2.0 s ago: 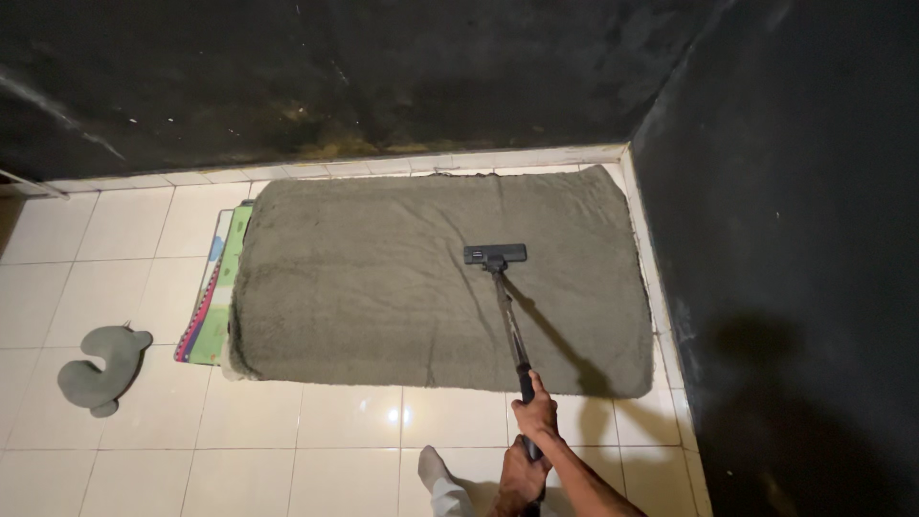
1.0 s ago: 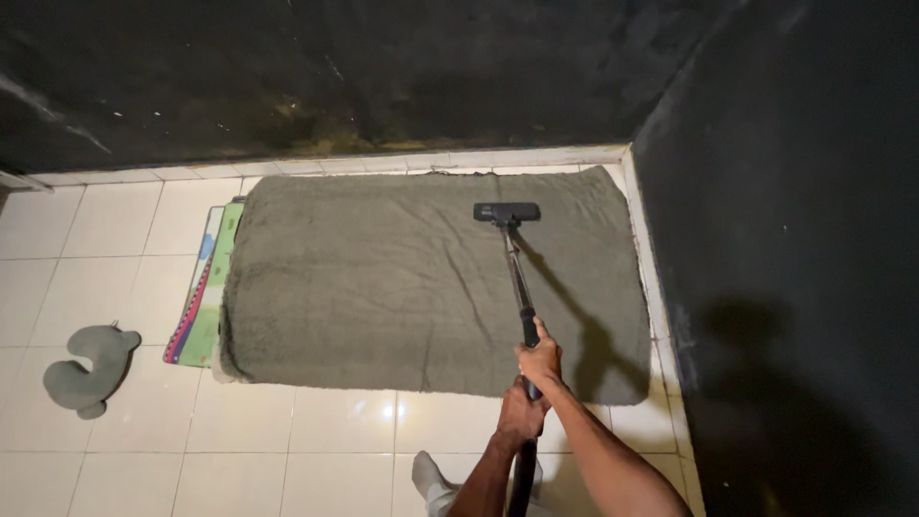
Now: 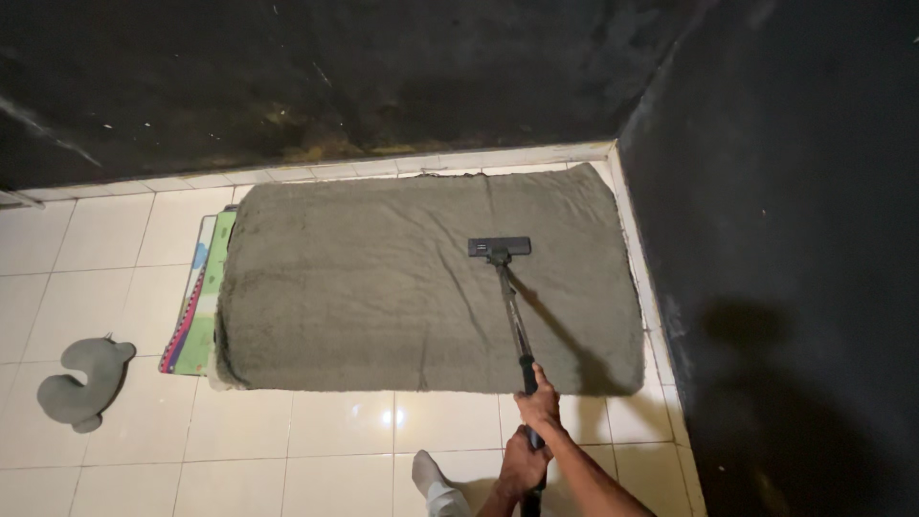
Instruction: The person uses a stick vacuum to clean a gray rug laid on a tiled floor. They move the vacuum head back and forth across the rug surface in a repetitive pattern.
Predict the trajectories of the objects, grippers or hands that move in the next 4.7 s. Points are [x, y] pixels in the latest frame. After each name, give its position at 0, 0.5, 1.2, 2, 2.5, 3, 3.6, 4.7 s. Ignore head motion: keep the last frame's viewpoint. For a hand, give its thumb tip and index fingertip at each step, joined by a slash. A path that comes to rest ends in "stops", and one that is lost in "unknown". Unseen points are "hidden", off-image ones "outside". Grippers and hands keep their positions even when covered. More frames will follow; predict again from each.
black and silver stick vacuum: [514, 314] [518, 327] [525, 298] [530, 288] [530, 312] [531, 328] [534, 315] [546, 283]
left hand: [556, 444]/[538, 436] [561, 460]/[540, 450] [561, 427]/[539, 419] [565, 402]/[548, 399] [567, 439]/[546, 431] [567, 465]/[546, 455] [567, 444]/[546, 434] [578, 397]/[558, 390]
right hand: [518, 394]/[537, 361] [523, 408]/[541, 378] [528, 375]/[544, 345] [533, 355]/[549, 328] [533, 388]/[550, 357] [532, 410]/[551, 378] [534, 392]/[551, 363] [545, 351]/[562, 325]

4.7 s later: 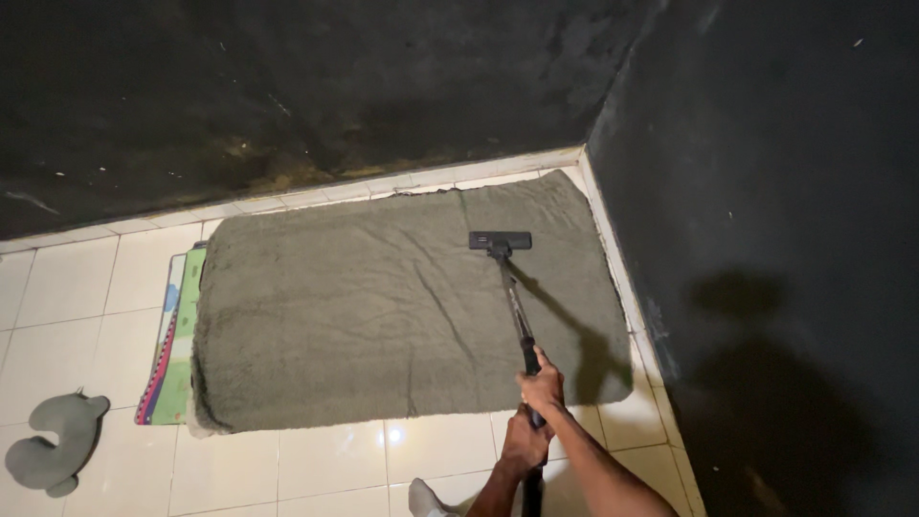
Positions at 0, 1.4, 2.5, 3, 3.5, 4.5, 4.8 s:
black and silver stick vacuum: [515, 304] [521, 341] [531, 290] [528, 314] [527, 336] [531, 332] [536, 316]
left hand: [556, 420]/[537, 413] [562, 479]/[540, 468] [567, 415]/[546, 403] [564, 443]/[544, 433] [564, 472]/[548, 462] [568, 473]/[546, 459] [570, 456]/[548, 441]
right hand: [521, 374]/[537, 345] [525, 425]/[542, 392] [534, 363]/[549, 334] [530, 390]/[546, 360] [529, 418]/[548, 388] [533, 415]/[549, 385] [537, 399]/[554, 368]

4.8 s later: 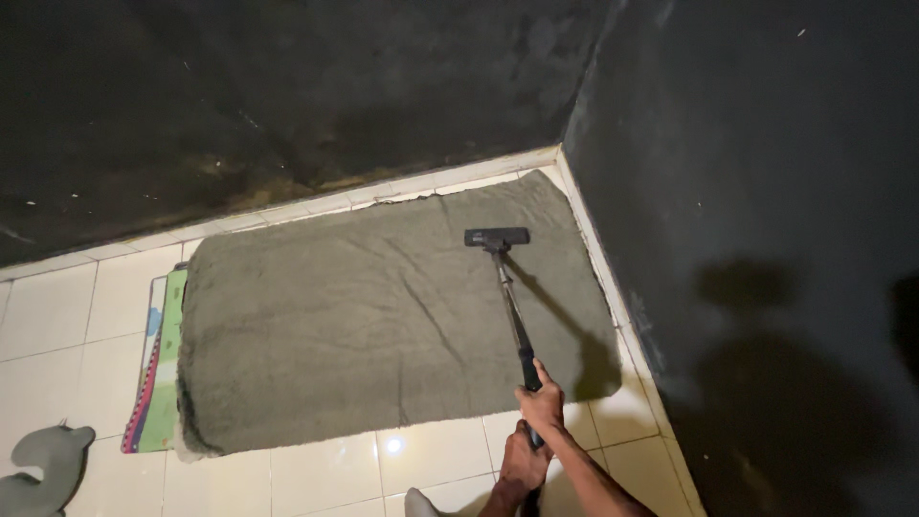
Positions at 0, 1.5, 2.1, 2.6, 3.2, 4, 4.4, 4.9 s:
black and silver stick vacuum: [514, 307] [519, 331] [521, 339] [525, 325] [539, 282] [537, 314] [533, 337] [533, 343]
left hand: [554, 442]/[533, 429] [559, 467]/[543, 457] [557, 477]/[539, 463] [560, 462]/[539, 449] [569, 410]/[550, 400] [570, 444]/[553, 438] [570, 477]/[553, 465] [569, 480]/[548, 469]
right hand: [519, 389]/[535, 357] [523, 411]/[541, 380] [522, 418]/[541, 389] [528, 405]/[543, 376] [537, 356]/[553, 328] [536, 391]/[553, 362] [533, 419]/[551, 389] [533, 423]/[551, 393]

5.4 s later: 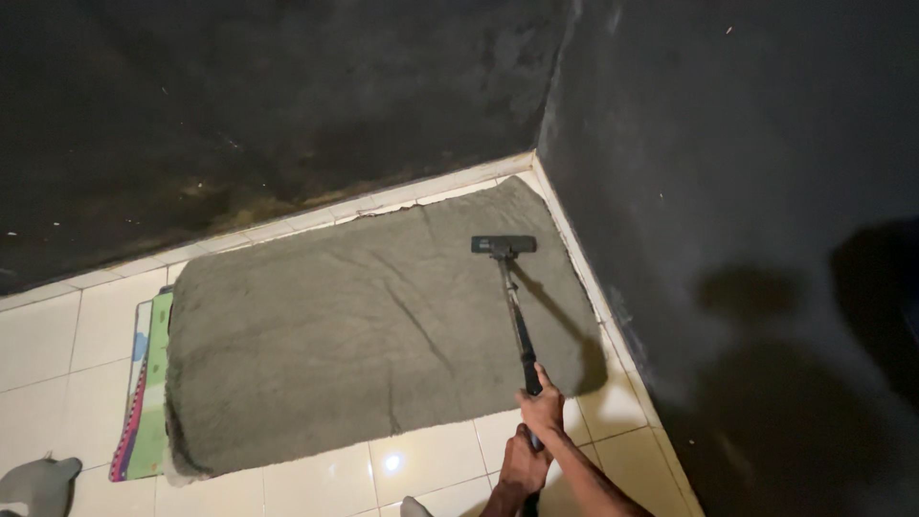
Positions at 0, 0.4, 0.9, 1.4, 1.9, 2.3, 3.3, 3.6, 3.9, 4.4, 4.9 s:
black and silver stick vacuum: [518, 313] [525, 285] [524, 303] [526, 329] [526, 344] [530, 336] [546, 299] [543, 312] [540, 334] [538, 352] [544, 334]
left hand: [552, 443]/[534, 434] [557, 410]/[538, 401] [560, 423]/[538, 417] [562, 459]/[544, 447] [561, 481]/[543, 468] [558, 475]/[541, 461] [581, 416]/[566, 402] [576, 436]/[558, 426] [567, 471]/[552, 457] [559, 499]/[543, 488] [566, 476]/[547, 462]
right hand: [520, 391]/[535, 362] [524, 359]/[540, 331] [527, 375]/[543, 348] [525, 406]/[544, 377] [526, 422]/[545, 393] [528, 415]/[544, 386] [544, 366]/[559, 340] [542, 385]/[558, 358] [536, 413]/[555, 385] [530, 437]/[550, 408] [537, 414]/[556, 385]

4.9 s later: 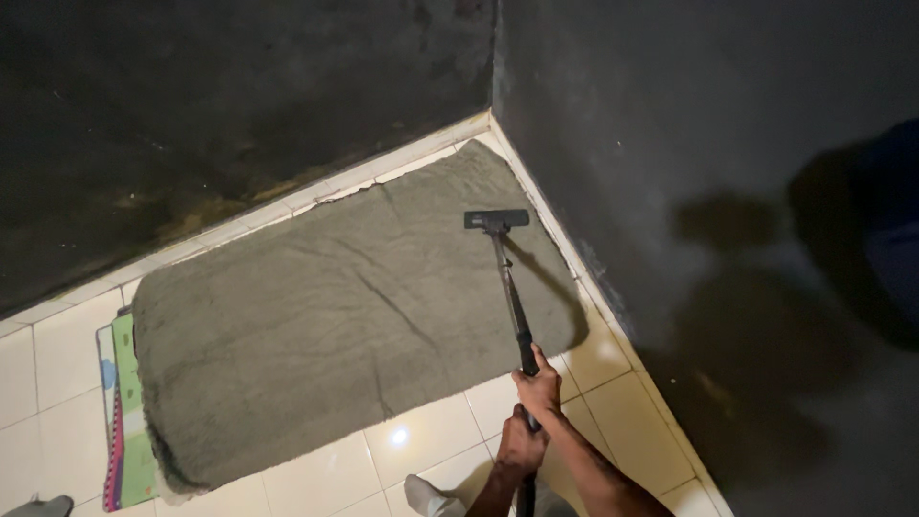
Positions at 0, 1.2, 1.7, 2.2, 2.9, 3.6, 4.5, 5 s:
black and silver stick vacuum: [513, 293] [521, 270] [521, 303] [520, 308] [526, 259] [533, 266] [534, 307] [532, 305]
left hand: [548, 426]/[530, 415] [565, 385]/[547, 376] [559, 433]/[544, 426] [558, 443]/[539, 432] [563, 389]/[541, 379] [568, 390]/[552, 388] [571, 440]/[560, 427] [565, 434]/[547, 424]
right hand: [515, 372]/[531, 341] [527, 341]/[543, 313] [524, 384]/[541, 355] [524, 389]/[541, 359] [530, 338]/[546, 309] [535, 342]/[551, 315] [536, 388]/[553, 360] [534, 384]/[550, 354]

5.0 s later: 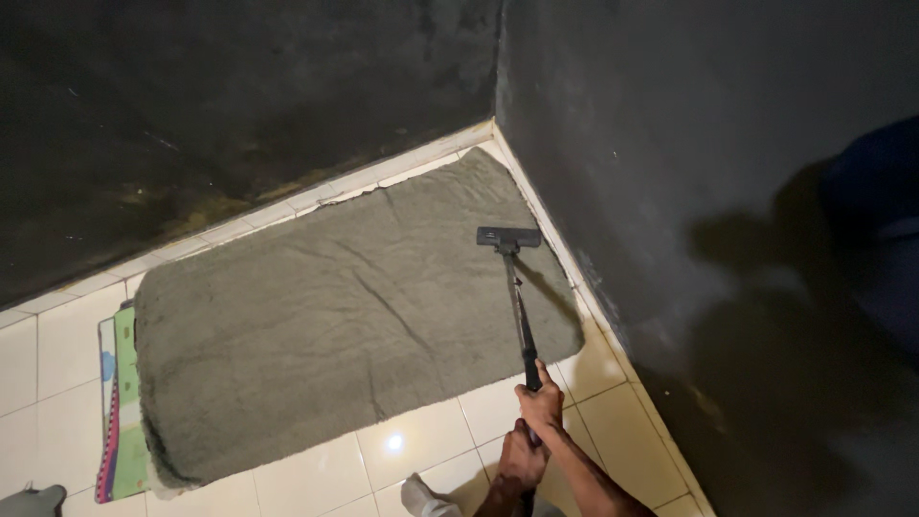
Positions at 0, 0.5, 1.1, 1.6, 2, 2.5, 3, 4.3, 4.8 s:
black and silver stick vacuum: [520, 307] [513, 284] [494, 259] [485, 288] [478, 314] [473, 321] [465, 290] [450, 320] [450, 337]
left hand: [548, 438]/[531, 427] [546, 410]/[526, 402] [533, 380]/[514, 372] [525, 413]/[511, 403] [516, 444]/[500, 435] [509, 450]/[496, 435] [498, 423]/[480, 412] [488, 448]/[473, 438] [484, 473]/[474, 465]
right hand: [519, 387]/[536, 358] [514, 360]/[531, 332] [499, 334]/[514, 305] [490, 365]/[506, 336] [482, 396]/[501, 365] [477, 398]/[495, 367] [470, 371]/[486, 339] [456, 399]/[475, 367] [456, 425]/[478, 389]

